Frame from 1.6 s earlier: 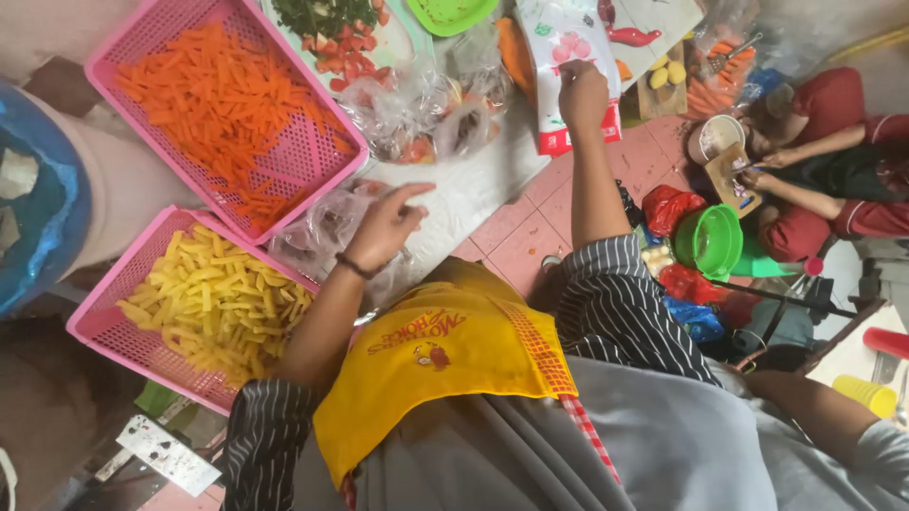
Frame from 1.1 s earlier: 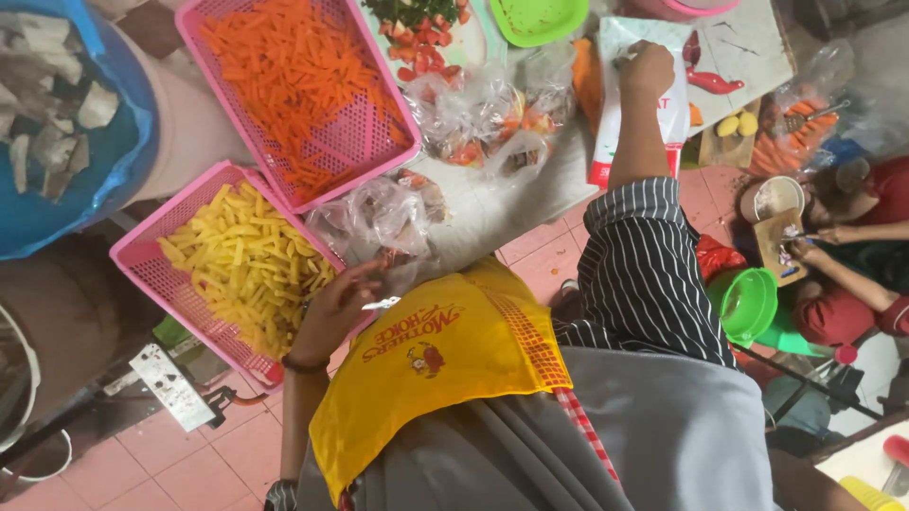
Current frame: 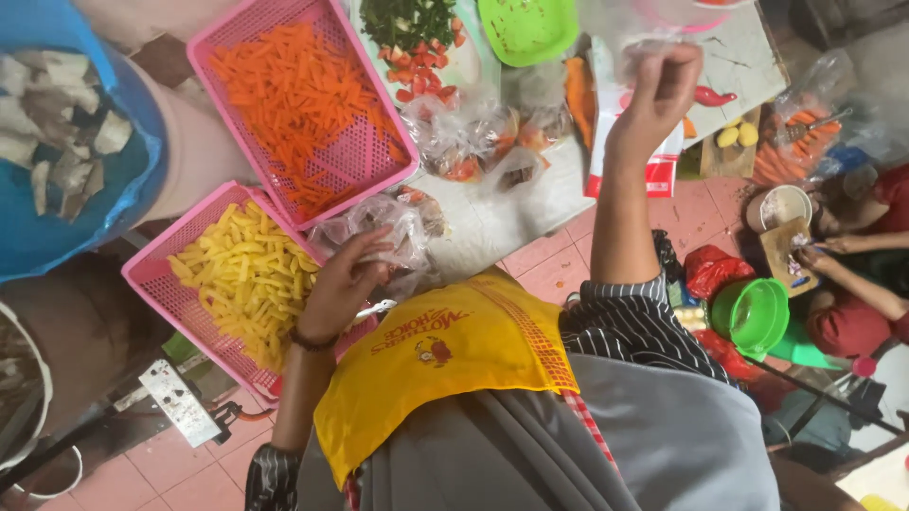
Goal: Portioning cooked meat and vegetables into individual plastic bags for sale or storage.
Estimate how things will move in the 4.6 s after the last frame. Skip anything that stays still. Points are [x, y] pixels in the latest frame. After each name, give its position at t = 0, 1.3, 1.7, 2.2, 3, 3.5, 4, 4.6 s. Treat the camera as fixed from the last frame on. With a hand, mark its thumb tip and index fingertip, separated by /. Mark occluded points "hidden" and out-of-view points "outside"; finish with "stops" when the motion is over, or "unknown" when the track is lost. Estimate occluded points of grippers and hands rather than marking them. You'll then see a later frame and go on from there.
clear plastic bag: [642, 50] [198, 272] [288, 283] [250, 278] [212, 292] [224, 255] [248, 255] [254, 241]
left hand: [380, 272]/[387, 228] [122, 325]/[128, 327] [233, 322]/[230, 324] [285, 288]/[266, 285] [231, 280]/[220, 286] [240, 256]/[229, 248] [230, 252]/[222, 239] [269, 255]/[220, 237]
right hand: [646, 54]/[657, 53] [309, 255]/[308, 259] [331, 244]/[335, 242] [288, 258]/[290, 258] [261, 277]/[253, 239] [272, 232]/[260, 220] [253, 239]/[235, 256] [269, 234]/[255, 205]

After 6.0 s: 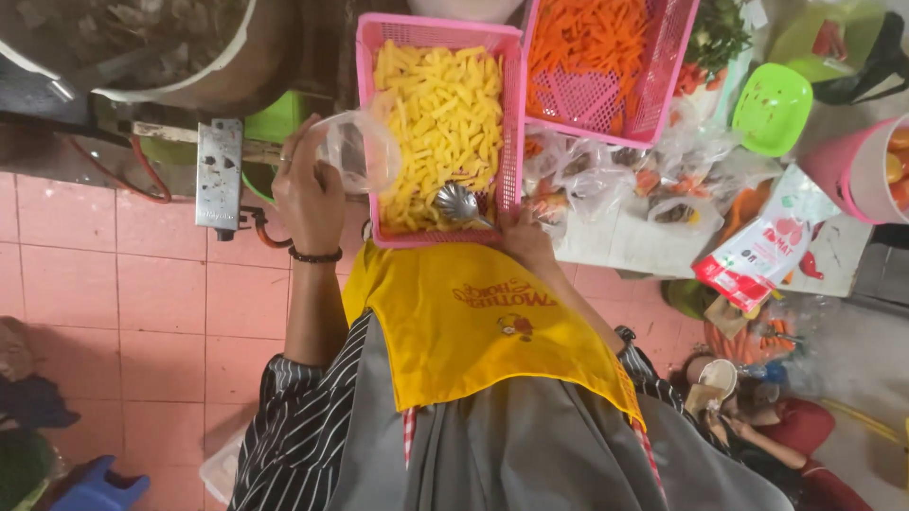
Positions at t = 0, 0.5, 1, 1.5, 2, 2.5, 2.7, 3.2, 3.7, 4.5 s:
clear plastic bag: [355, 150] [328, 133] [378, 122] [384, 128] [380, 141] [384, 144] [384, 150] [492, 176] [473, 145] [464, 136]
scalloped metal serving spoon: [469, 210] [496, 194] [485, 191] [467, 209] [452, 210] [460, 207] [470, 205] [519, 179] [623, 92] [585, 70]
spoonful of potato sticks: hidden hidden hidden [436, 202] [429, 201] [435, 198] [448, 198] [495, 165] [470, 149] [461, 139]
left hand: [321, 165]/[330, 130] [319, 158]/[293, 128] [379, 161]/[353, 125] [385, 164]/[360, 125] [374, 174]/[358, 140] [371, 176]/[358, 145] [369, 157]/[359, 134] [472, 188]/[481, 131] [447, 170]/[454, 111] [447, 147]/[445, 101]
right hand: [493, 238]/[504, 220] [529, 219]/[530, 212] [519, 203]/[515, 206] [492, 222]/[483, 211] [480, 227]/[479, 222] [494, 231]/[491, 225] [507, 230]/[505, 223] [553, 210]/[552, 199] [655, 123]/[651, 119] [602, 99]/[600, 92]

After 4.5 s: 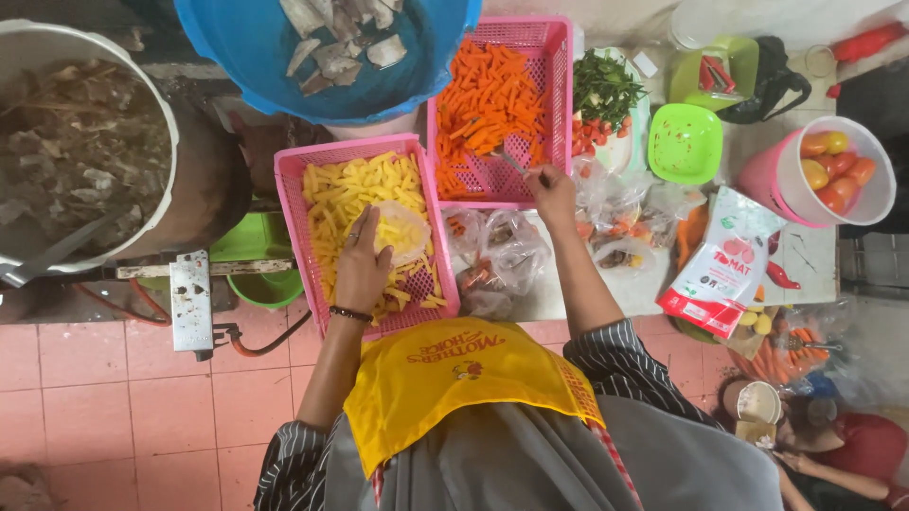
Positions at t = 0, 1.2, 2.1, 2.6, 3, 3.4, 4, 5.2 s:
clear plastic bag: [399, 233] [401, 223] [397, 219] [392, 230] [399, 230] [409, 231] [411, 227] [207, 296]
scalloped metal serving spoon: [507, 158] [511, 167] [470, 222] [645, 150] [651, 141] [620, 155] [623, 155] [421, 233]
spoonful of carrot sticks: [484, 139] [491, 149] [391, 222] [394, 231] [400, 232] [413, 233] [408, 230] [195, 300]
left hand: [386, 245]/[376, 207] [387, 236]/[381, 204] [382, 237]/[373, 193] [375, 253]/[368, 205] [381, 255]/[375, 203] [387, 249]/[381, 204] [391, 244]/[385, 197] [189, 335]/[167, 274]
right hand: [529, 179]/[527, 173] [533, 196]/[533, 195] [468, 249]/[459, 234] [663, 184]/[657, 179] [667, 174]/[662, 167] [638, 185]/[636, 177] [642, 193]/[640, 180] [376, 218]/[370, 196]

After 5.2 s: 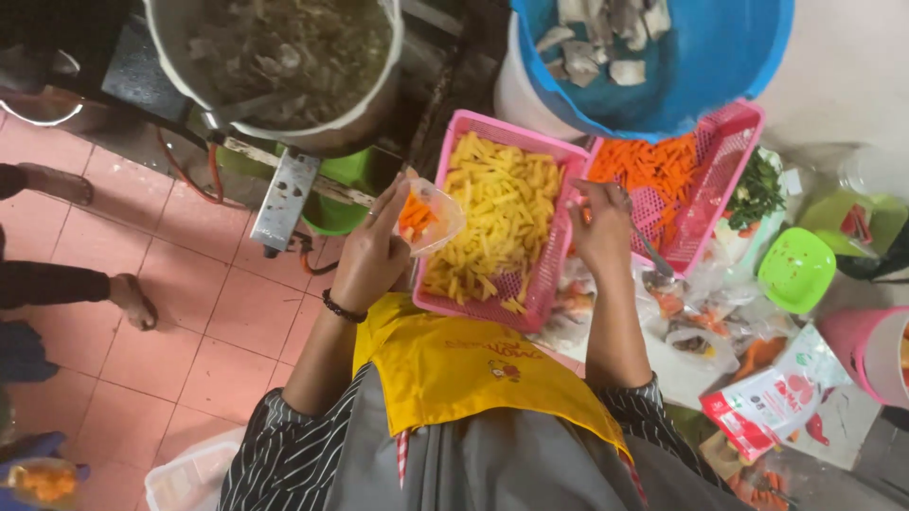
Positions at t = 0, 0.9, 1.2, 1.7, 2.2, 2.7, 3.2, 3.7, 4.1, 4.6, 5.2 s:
clear plastic bag: [428, 217] [254, 214] [242, 209] [232, 204] [229, 199] [220, 197] [208, 166] [182, 143] [124, 87] [173, 110] [214, 173]
scalloped metal serving spoon: [646, 244] [595, 229] stops
metal tongs: [249, 106] [337, 134] [374, 112] [363, 119] [377, 117] [371, 104] [369, 137] [300, 120] [308, 113] [358, 15] [249, 58]
spoonful of carrot sticks: [416, 216] [242, 215] [231, 210] [223, 202] [216, 197] [208, 198] [196, 172] hidden hidden hidden [216, 154]
chunk of cooked meat: hidden hidden hidden hidden [303, 104] [269, 70] [229, 112] [104, 114] [106, 83] [153, 105] [195, 176]
lemongrass stalk: hidden hidden [329, 76] [316, 84] [302, 94] [287, 104] [260, 133] [135, 141] [64, 106] [172, 8] [126, 35]
left hand: [392, 244]/[409, 183] [228, 241]/[233, 183] [213, 241]/[210, 182] [204, 236]/[201, 176] [203, 231]/[192, 171] [195, 228]/[181, 170] [189, 198]/[166, 139] [178, 154]/[119, 89] [134, 125]/[54, 41] [165, 140]/[123, 69] [186, 203]/[197, 148]
right hand: [568, 208]/[574, 186] [337, 154]/[347, 135] [394, 130]/[395, 114] [371, 122]/[363, 103] [385, 124]/[376, 106] [387, 120]/[382, 103] [384, 150]/[373, 135] [309, 139]/[298, 112] [354, 133]/[322, 100] [382, 48]/[371, 19] [259, 157]/[270, 130]

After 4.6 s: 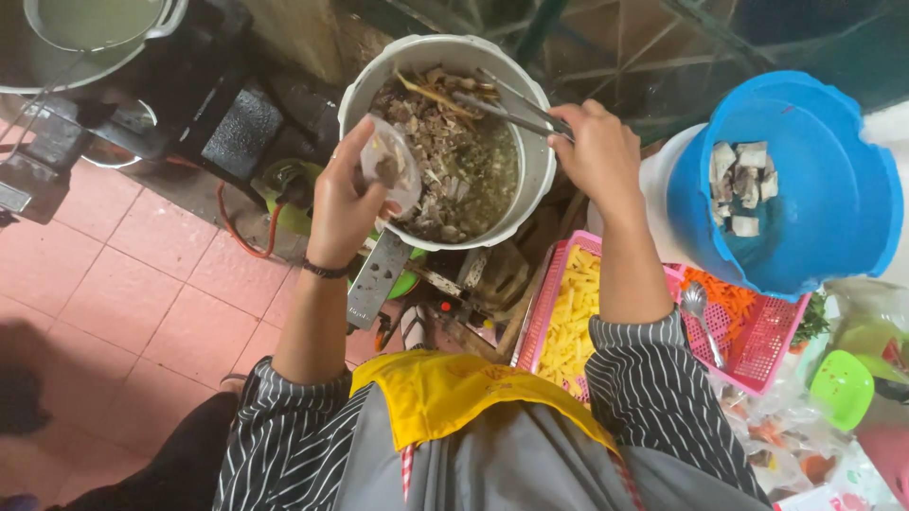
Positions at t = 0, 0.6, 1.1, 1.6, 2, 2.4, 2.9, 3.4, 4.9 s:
clear plastic bag: [389, 165] [414, 221] [399, 230] [341, 295] [345, 282] [349, 281] [366, 267] [353, 266] [347, 267]
metal tongs: [514, 109] [420, 124] [517, 153] [482, 125] [489, 126] [506, 137] [495, 179] [488, 187] [635, 137]
spoonful of carrot sticks: hidden [420, 206] [401, 216] hidden hidden hidden hidden hidden hidden
chunk of cooked meat: [384, 160] [411, 223] [397, 233] [340, 294] [345, 281] [349, 280] [367, 267] [352, 266] [347, 267]
pale bony meat chunk: hidden hidden hidden hidden hidden hidden [446, 146] [439, 161] [424, 145]
left hand: [374, 187]/[365, 128] [382, 242]/[410, 199] [368, 265]/[379, 217] [310, 327]/[318, 278] [315, 313]/[321, 264] [320, 309]/[328, 257] [334, 293]/[347, 246] [321, 294]/[333, 244] [316, 295]/[327, 246]
right hand: [554, 144]/[551, 121] [431, 211]/[444, 190] [546, 148]/[551, 149] [503, 136]/[510, 138] [512, 136]/[519, 139] [526, 157]/[533, 163] [538, 183]/[544, 176] [533, 177]/[532, 181] [656, 181]/[676, 164]

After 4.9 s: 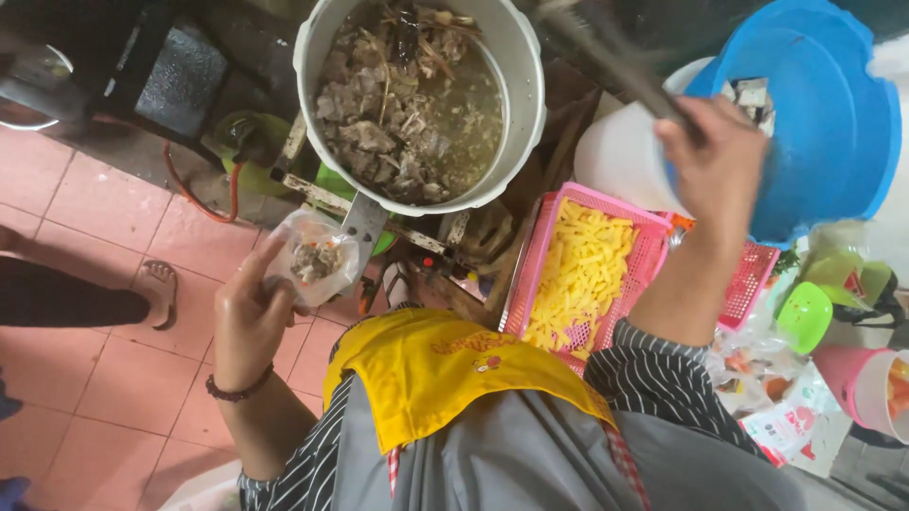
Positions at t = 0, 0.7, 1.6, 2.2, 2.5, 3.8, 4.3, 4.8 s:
clear plastic bag: [314, 258] [326, 253] [318, 245] [326, 247] [317, 261] [321, 262] [328, 262] [331, 267]
metal tongs: [625, 71] [495, 130] [426, 151] [468, 140] [519, 84] [516, 102] [510, 113] [506, 57]
left hand: [284, 294]/[286, 238] [291, 289]/[293, 233] [284, 287]/[281, 229] [291, 283]/[299, 229] [290, 299]/[296, 240] [292, 305]/[299, 244] [293, 308]/[301, 241] [296, 313]/[303, 248]
right hand: [650, 123]/[671, 100] [541, 157]/[539, 134] [466, 162]/[461, 150] [505, 165]/[499, 137] [562, 82]/[571, 82] [565, 86]/[569, 88] [556, 116]/[550, 110] [551, 64]/[550, 52]

